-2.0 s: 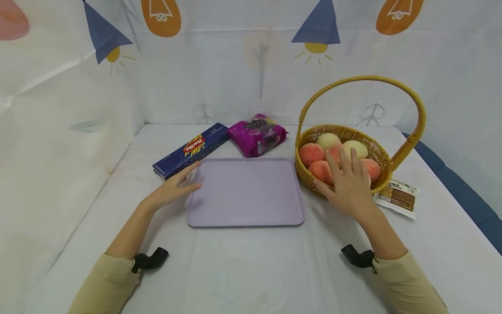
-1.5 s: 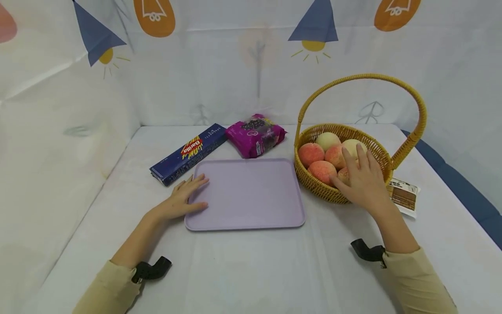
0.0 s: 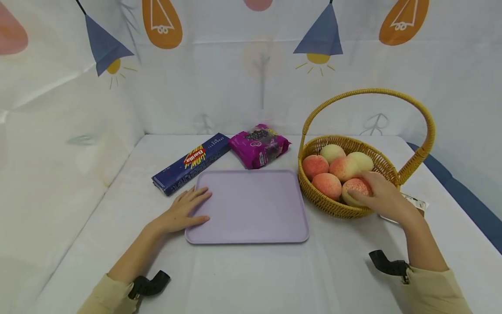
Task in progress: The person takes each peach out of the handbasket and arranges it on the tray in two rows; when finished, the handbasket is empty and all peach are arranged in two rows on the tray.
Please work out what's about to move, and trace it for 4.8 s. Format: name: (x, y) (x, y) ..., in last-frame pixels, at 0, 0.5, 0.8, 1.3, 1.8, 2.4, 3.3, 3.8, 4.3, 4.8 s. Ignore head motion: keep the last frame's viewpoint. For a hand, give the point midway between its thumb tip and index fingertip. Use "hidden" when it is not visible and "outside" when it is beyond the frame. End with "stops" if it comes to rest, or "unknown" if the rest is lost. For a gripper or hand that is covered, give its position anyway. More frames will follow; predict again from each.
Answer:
pink and cream peach: (356, 192) (353, 193) (349, 180) (324, 172) (306, 170) (269, 174) (226, 181) (221, 174) (222, 174) (224, 177)
right hand: (356, 184) (357, 183) (352, 171) (327, 166) (306, 168) (267, 176) (222, 187) (214, 180) stops

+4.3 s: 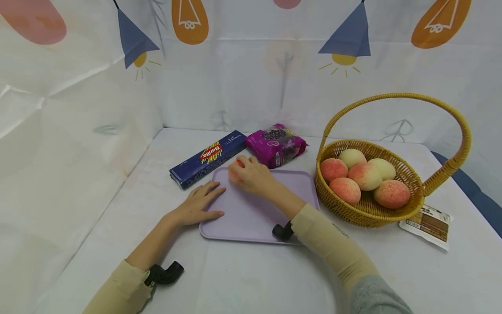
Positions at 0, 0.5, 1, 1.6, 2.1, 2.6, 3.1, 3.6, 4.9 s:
right hand: (231, 173) (234, 176) (240, 172) (266, 168) (302, 166) (326, 170) (342, 175) (354, 180) (364, 173)

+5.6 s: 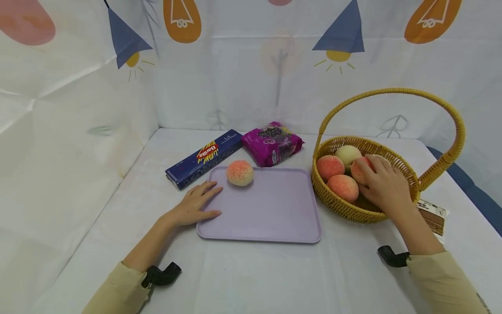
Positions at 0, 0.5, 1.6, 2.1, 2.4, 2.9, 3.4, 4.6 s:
pink and cream peach: (364, 170) (366, 169) (323, 161) (290, 165) (280, 168) (277, 166) (269, 166) (269, 175)
right hand: (362, 174) (365, 169) (319, 161) (286, 167) (276, 170) (272, 170) (264, 169) (264, 176)

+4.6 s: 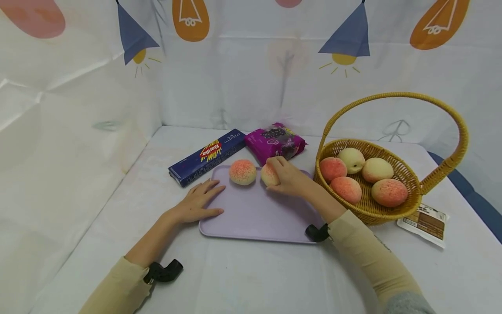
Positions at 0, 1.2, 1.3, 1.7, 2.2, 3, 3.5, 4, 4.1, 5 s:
pink and cream peach: (346, 190) (346, 190) (346, 190) (346, 190) (343, 188) (355, 186) (354, 185) (356, 181) (356, 180) (351, 172)
right hand: (267, 176) (271, 170) (278, 168) (307, 176) (332, 190) (352, 187) (351, 188) (350, 184) (351, 182) (345, 172)

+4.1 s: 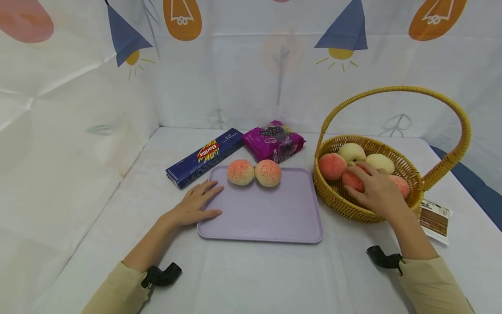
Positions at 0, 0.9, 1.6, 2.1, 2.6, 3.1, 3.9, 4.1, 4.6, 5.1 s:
pink and cream peach: (355, 178) (349, 171) (323, 171) (301, 175) (293, 176) stops
right hand: (350, 180) (344, 170) (316, 169) (291, 176) (286, 178) (286, 176) (285, 179) (286, 180) (292, 173) (288, 176)

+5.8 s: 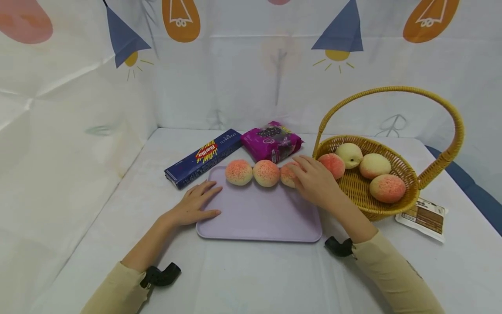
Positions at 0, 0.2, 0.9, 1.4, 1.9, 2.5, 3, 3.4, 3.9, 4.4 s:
right hand: (292, 172) (305, 168) (331, 177) (324, 174) (327, 177) (328, 173) (328, 178) (330, 178) (328, 175) (330, 168)

